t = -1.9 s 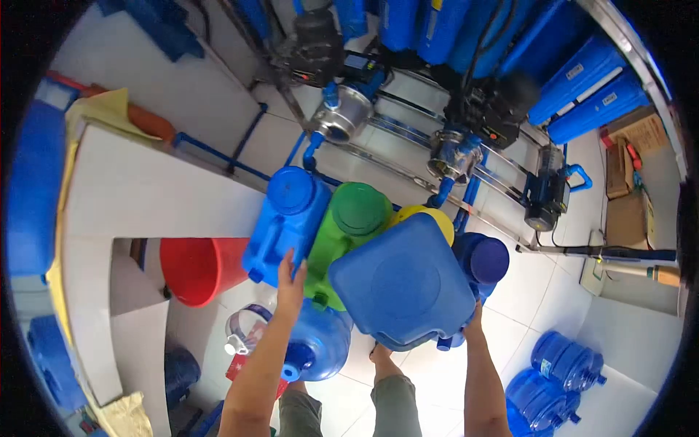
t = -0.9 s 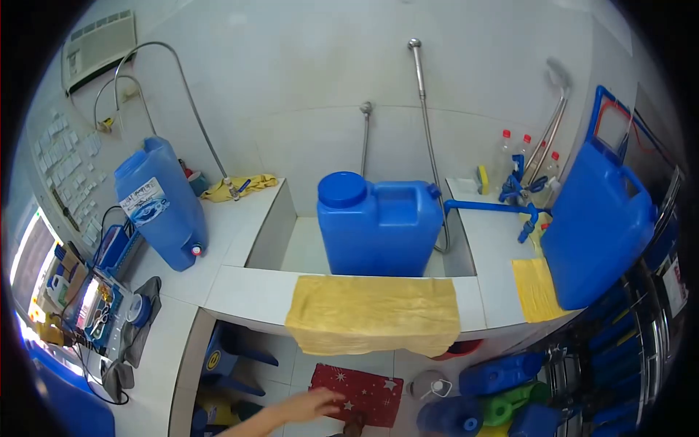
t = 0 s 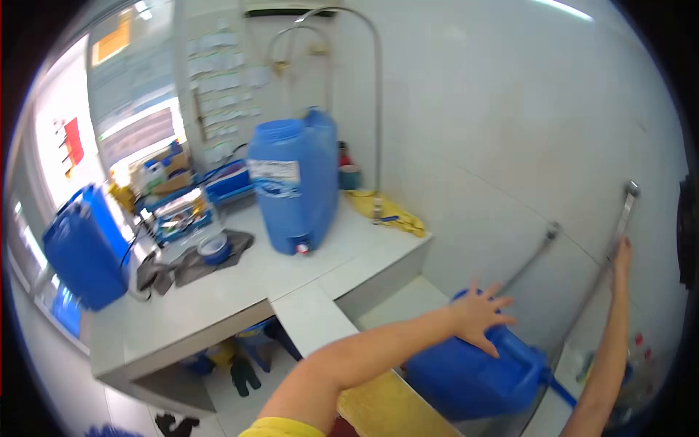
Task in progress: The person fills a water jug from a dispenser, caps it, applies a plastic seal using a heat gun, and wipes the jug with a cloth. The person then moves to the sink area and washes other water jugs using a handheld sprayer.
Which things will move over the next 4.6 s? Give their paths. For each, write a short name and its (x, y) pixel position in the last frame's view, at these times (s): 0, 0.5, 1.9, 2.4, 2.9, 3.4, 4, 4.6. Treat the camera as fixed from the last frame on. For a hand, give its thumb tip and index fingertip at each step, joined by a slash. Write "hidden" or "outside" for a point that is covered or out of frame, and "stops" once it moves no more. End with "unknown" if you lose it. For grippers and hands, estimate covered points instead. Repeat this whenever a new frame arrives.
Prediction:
blue water jug with green spigot: (481, 371) (485, 343) (496, 350) (501, 358) (498, 365) (488, 363) (492, 361) (487, 372)
chrome handheld sprayer: (625, 213) hidden (568, 345) (588, 342) (579, 357) (556, 378) (557, 376) (568, 368)
large blue screw cap: (470, 304) (467, 301) (509, 302) (507, 316) (506, 303) (517, 297) (517, 299) (507, 310)
left hand: (494, 350)/(512, 320) (501, 320)/(495, 303) (523, 322)/(528, 309) (499, 346)/(528, 326) (528, 327)/(531, 299) (536, 314)/(538, 303) (499, 350)/(513, 329) (525, 322)/(527, 310)
right hand: (623, 236)/(626, 235) (625, 228)/(621, 224) (560, 350)/(548, 360) (570, 351)/(568, 364) (566, 367)/(569, 372) (541, 392)/(551, 389) (540, 389)/(549, 389) (550, 385)/(557, 382)

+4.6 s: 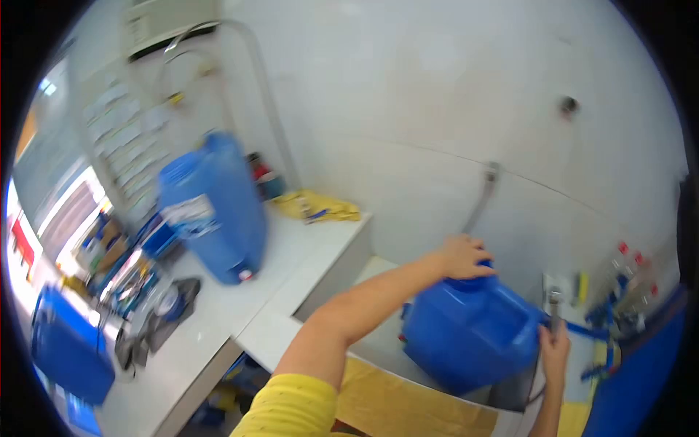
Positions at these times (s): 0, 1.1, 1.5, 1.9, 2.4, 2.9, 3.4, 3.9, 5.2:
blue water jug with green spigot: (472, 333) (475, 353) (474, 342) (478, 335) (487, 335) (495, 338) (496, 339) (495, 340) (482, 341)
chrome handheld sprayer: (555, 311) (562, 325) (553, 324) (546, 263) (556, 286) (559, 290) (558, 289) (533, 330) (517, 291)
large blue screw cap: (467, 269) (465, 290) (463, 274) (457, 324) (460, 295) (464, 307) (464, 310) (461, 308) (367, 364)
small blue cap: hidden hidden hidden hidden (544, 308) (546, 311) (544, 309) hidden (447, 412)
left hand: (490, 277)/(489, 262) (477, 324)/(487, 287) (494, 297)/(470, 257) (437, 360)/(475, 305) (483, 325)/(476, 278) (460, 344)/(492, 297) (459, 354)/(493, 312) (459, 349)/(487, 299) (365, 396)/(391, 352)
right hand: (543, 329)/(549, 322) (547, 343)/(553, 336) (542, 346)/(550, 334) (537, 279)/(545, 279) (548, 307)/(554, 300) (551, 304)/(551, 312) (548, 309)/(552, 308) (533, 362)/(537, 338) (514, 319)/(528, 304)

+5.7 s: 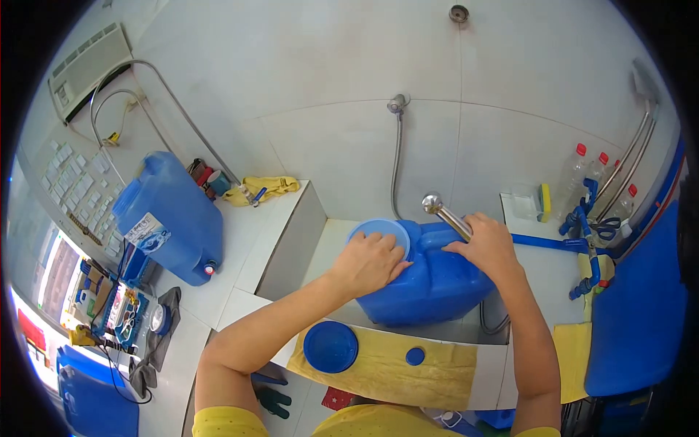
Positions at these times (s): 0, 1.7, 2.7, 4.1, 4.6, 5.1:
blue water jug with green spigot: (424, 279) (422, 270) (390, 193) (310, 226) (304, 230) (294, 234)
chrome handheld sprayer: (448, 216) (470, 246) (489, 207) (600, 284) (374, 212) (305, 185)
translucent inner lid: (380, 238) hidden (325, 345) stops
left hand: (407, 265)/(391, 255) (468, 230)/(469, 225) (321, 226)/(327, 223) (314, 223)/(302, 194) (269, 315)/(274, 290) (94, 385)/(112, 383)
right hand: (449, 249)/(467, 227) (482, 254)/(476, 272) (489, 191)/(479, 209) (597, 270)/(596, 263) (368, 236)/(378, 227) (303, 207)/(323, 193)

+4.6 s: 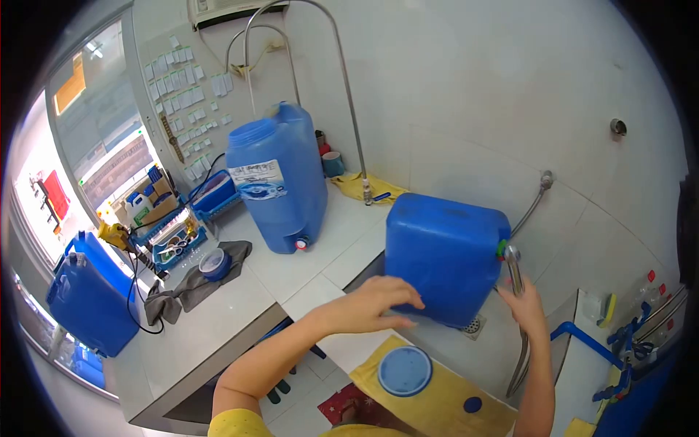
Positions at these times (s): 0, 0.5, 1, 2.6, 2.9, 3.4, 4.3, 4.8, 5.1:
blue water jug with green spigot: (446, 258) (422, 254) (417, 254) (428, 257) (431, 258) (428, 258) (428, 263) (422, 259) (420, 251)
chrome handheld sprayer: (514, 270) (457, 216) (458, 219) (470, 220) (472, 220) (481, 223) (483, 217) (474, 218) (462, 220)
gray wiping cloth: (162, 307) (162, 307) (162, 307) (162, 307) (162, 307) (162, 306) (194, 315) (175, 314) (181, 310)
left hand: (409, 330)/(421, 307) (157, 356)/(208, 372) (174, 328)/(213, 342) (105, 406)/(110, 405) (115, 325)/(125, 297) (172, 303)/(163, 296) (228, 313)/(223, 298) (186, 313)/(181, 308) (238, 273)/(241, 258)
right hand: (504, 289)/(509, 283) (447, 235)/(468, 231) (444, 237)/(468, 231) (458, 240)/(482, 226) (461, 240)/(483, 226) (468, 244)/(482, 228) (473, 236)/(485, 219) (460, 237)/(476, 221) (448, 240)/(470, 231)

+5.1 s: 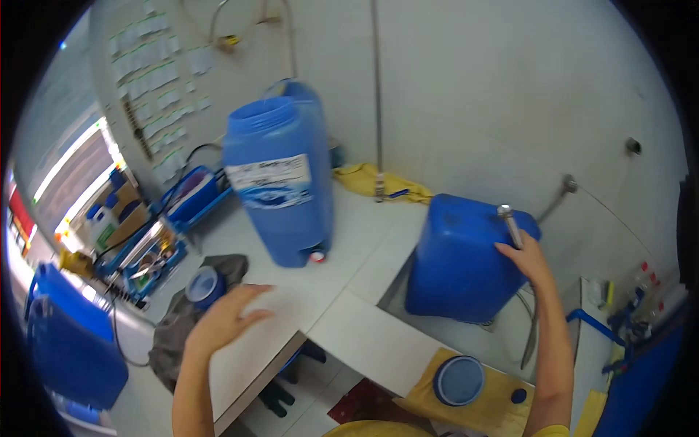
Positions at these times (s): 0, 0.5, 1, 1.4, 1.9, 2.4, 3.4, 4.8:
blue water jug with green spigot: (467, 259) (507, 271) (525, 281) (523, 278) (529, 275) (518, 272) (504, 273) (539, 275)
chrome handheld sprayer: (511, 226) (558, 268) (616, 317) (621, 312) (579, 281) (551, 245) (502, 215) (620, 316)
left hand: (268, 319)/(267, 296) (464, 303)/(497, 268) (565, 318)/(578, 291) (581, 276)/(575, 256) (575, 255)/(565, 237) (510, 225)/(493, 210) (494, 223)/(480, 226) (566, 262)/(552, 241)
right hand: (502, 248)/(516, 236) (548, 287)/(557, 271) (609, 315)/(605, 314) (611, 317)/(607, 313) (584, 288)/(573, 301) (558, 249)/(554, 270) (503, 212)/(510, 239) (627, 308)/(614, 316)

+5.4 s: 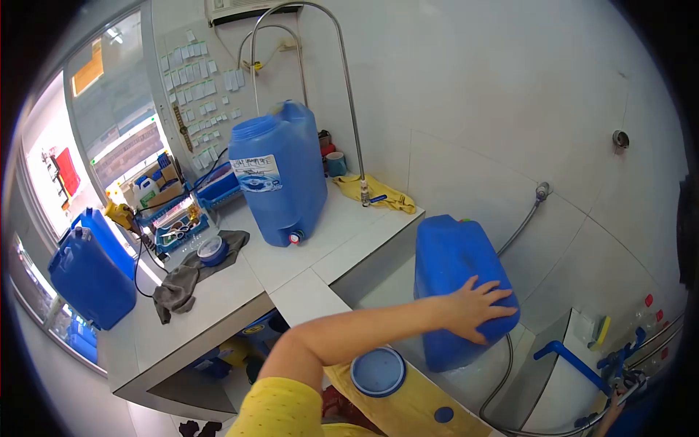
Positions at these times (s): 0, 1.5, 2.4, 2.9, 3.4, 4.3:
blue water jug with green spigot: (463, 290) (420, 263) (420, 260) (420, 246) (441, 262) (438, 262)
chrome handheld sprayer: (625, 393) (482, 253) (485, 257) (480, 249) (622, 169) (616, 169)
left hand: (482, 341)/(513, 306) (425, 216)/(432, 197) (391, 194)/(387, 198) (401, 234)/(413, 222) (412, 276)/(423, 241) (425, 266)/(425, 232)
right hand: (615, 394)/(618, 391) (474, 266)/(488, 254) (469, 263)/(483, 262) (469, 260)/(483, 251) (619, 167)/(611, 178) (500, 271)/(498, 255)

